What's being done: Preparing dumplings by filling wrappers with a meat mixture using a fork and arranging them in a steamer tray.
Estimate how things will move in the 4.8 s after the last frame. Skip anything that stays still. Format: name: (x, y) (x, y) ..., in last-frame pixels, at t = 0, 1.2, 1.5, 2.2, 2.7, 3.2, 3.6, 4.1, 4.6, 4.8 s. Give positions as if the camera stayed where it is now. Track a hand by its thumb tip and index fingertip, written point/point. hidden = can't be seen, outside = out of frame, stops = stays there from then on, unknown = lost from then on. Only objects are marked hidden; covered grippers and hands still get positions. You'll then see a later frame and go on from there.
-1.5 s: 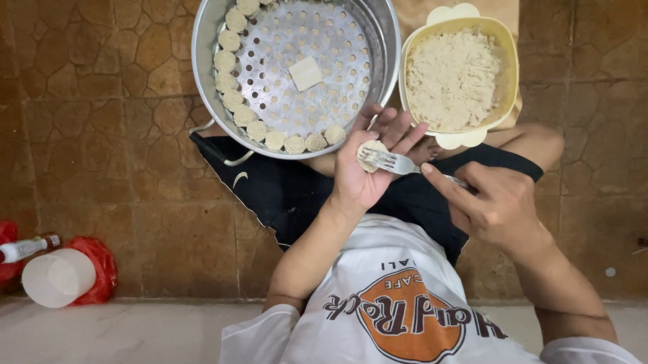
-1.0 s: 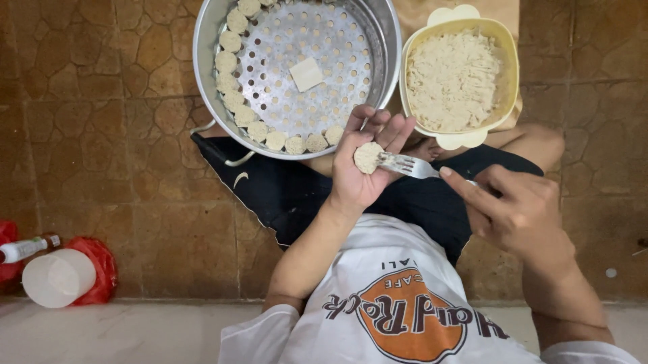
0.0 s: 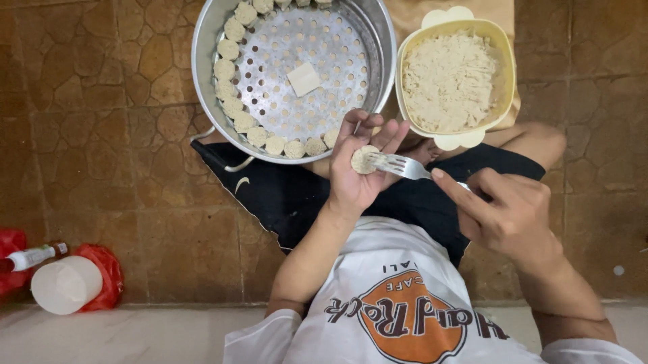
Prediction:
metal fork: (423, 173) (425, 167) (425, 169) (408, 168) (419, 171) (425, 165) (430, 161) (434, 160) (425, 162) (429, 165)
left hand: (366, 137)/(363, 114) (364, 135)/(371, 102) (368, 133)/(366, 104) (372, 135)/(371, 111) (365, 135)/(361, 112) (362, 132)/(358, 101) (368, 123)/(368, 101) (370, 126)/(369, 107) stops
right hand: (466, 188)/(437, 170) (464, 176)/(438, 163) (466, 184)/(438, 167) (449, 187)/(421, 167) (462, 185)/(431, 169) (467, 174)/(438, 161) (470, 167)/(439, 155) (477, 166)/(445, 152) (467, 174)/(436, 156) (474, 179)/(443, 159)

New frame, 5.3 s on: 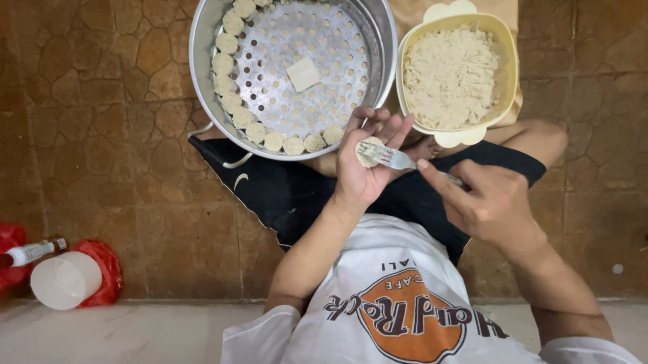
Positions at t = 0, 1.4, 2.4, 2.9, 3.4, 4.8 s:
metal fork: (411, 164) (486, 114) (483, 95) stops
round filled dumpling: (370, 152) (344, 147) (350, 147) (338, 131) (346, 99) (340, 118)
left hand: (369, 127)/(369, 113) (340, 121)/(351, 95) (343, 123)/(355, 99) (302, 109)/(329, 81) (238, 109)/(242, 100) (249, 108)/(251, 99)
right hand: (449, 183)/(420, 161) (516, 108)/(509, 95) (389, 160)/(381, 130) (342, 145)/(333, 124) (359, 105)/(346, 97) (341, 87)/(333, 95)

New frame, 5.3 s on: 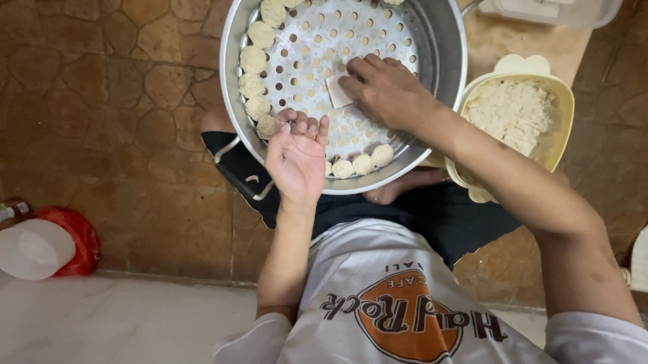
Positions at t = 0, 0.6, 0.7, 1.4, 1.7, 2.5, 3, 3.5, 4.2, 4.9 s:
metal fork: (572, 205) (572, 205) (572, 205) (532, 180) (513, 179) (541, 127) (528, 130) (522, 133) (518, 135) (519, 141)
square dumpling wrapper: (341, 90) (354, 78) (364, 77) (417, 159) (412, 154) (422, 154) (434, 156) stops
left hand: (286, 129)/(291, 118) (296, 127)/(301, 114) (303, 129)/(308, 116) (424, 150)/(435, 121) (424, 146)/(425, 114) (428, 149)/(422, 119) (444, 154)/(441, 116) stops
right hand: (359, 101)/(347, 77) (375, 72)/(373, 69) (388, 77)/(385, 74) (521, 183)/(530, 168) (505, 183)/(521, 176) (541, 130)/(539, 144) (526, 128)/(537, 140) (523, 130)/(524, 139) (519, 133)/(518, 140) (519, 137)/(522, 144)

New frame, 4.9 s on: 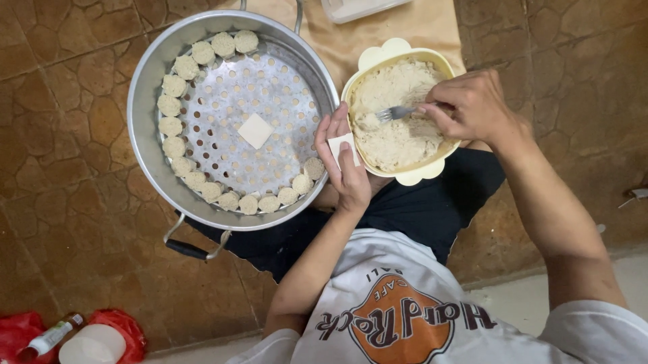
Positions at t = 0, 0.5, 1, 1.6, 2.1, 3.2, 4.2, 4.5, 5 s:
metal fork: (413, 110) (415, 110) (414, 111) (413, 117) (414, 110) (405, 158) (396, 174) (397, 175) (407, 168)
square dumpling wrapper: (343, 151) (343, 151) (344, 149) (343, 150) (343, 149) (355, 174) (350, 179) (332, 180) (334, 177)
left hand: (350, 147)/(330, 115) (350, 147)/(330, 115) (350, 146)/(331, 114) (345, 142)/(328, 117) (346, 141)/(327, 116) (337, 159)/(354, 114) (335, 172)/(360, 135) (321, 174)/(336, 134) (331, 176)/(336, 132)
right hand: (426, 103)/(435, 108) (428, 105)/(436, 106) (424, 100)/(446, 107) (422, 113)/(430, 114) (424, 107)/(429, 112) (440, 159)/(414, 154) (441, 161)/(431, 168) (443, 168)/(424, 165) (459, 159)/(435, 162)

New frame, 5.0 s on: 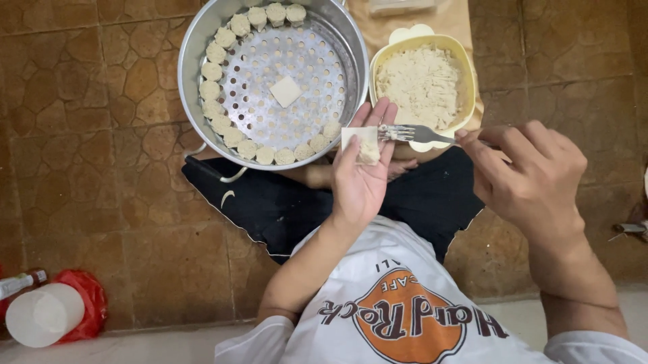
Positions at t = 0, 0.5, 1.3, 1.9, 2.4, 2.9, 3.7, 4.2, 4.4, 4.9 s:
metal fork: (435, 136) (426, 153) (418, 146) (415, 150) (415, 157) (420, 135) (419, 154) stops
left hand: (360, 139)/(367, 104) (353, 137)/(372, 107) (354, 143)/(370, 111) (350, 142)/(372, 113) (351, 141)/(369, 110) (359, 141)/(381, 114) (346, 141)/(362, 111) (349, 139)/(365, 105) (352, 141)/(371, 105) (361, 143)/(381, 112)
right hand: (486, 131)/(464, 129) (470, 151)/(448, 144) (461, 155)/(442, 143) (452, 154)/(428, 145) (449, 163)/(425, 146) (461, 138)/(436, 127) (456, 152)/(436, 145) (450, 148)/(431, 141) stops

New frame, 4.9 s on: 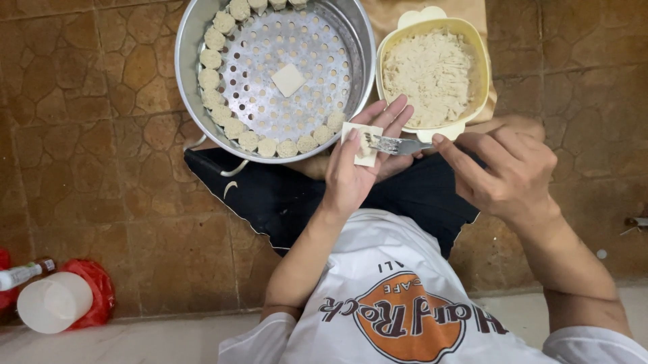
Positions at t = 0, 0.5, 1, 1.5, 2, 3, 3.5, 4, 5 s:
left hand: (362, 136)/(384, 104) (354, 124)/(386, 105) (346, 123)/(375, 98) (362, 137)/(382, 116) (356, 135)/(370, 122) (359, 133)/(384, 116) (356, 137)/(384, 119) (352, 136)/(376, 115) (354, 140)/(384, 114)
right hand: (454, 138)/(440, 136) (462, 133)/(444, 128) (451, 134)/(437, 130) (462, 132)/(443, 125) (455, 136)/(438, 128) (463, 137)/(443, 129) (462, 147)/(440, 136) (467, 140)/(448, 134) (461, 135)/(444, 132)

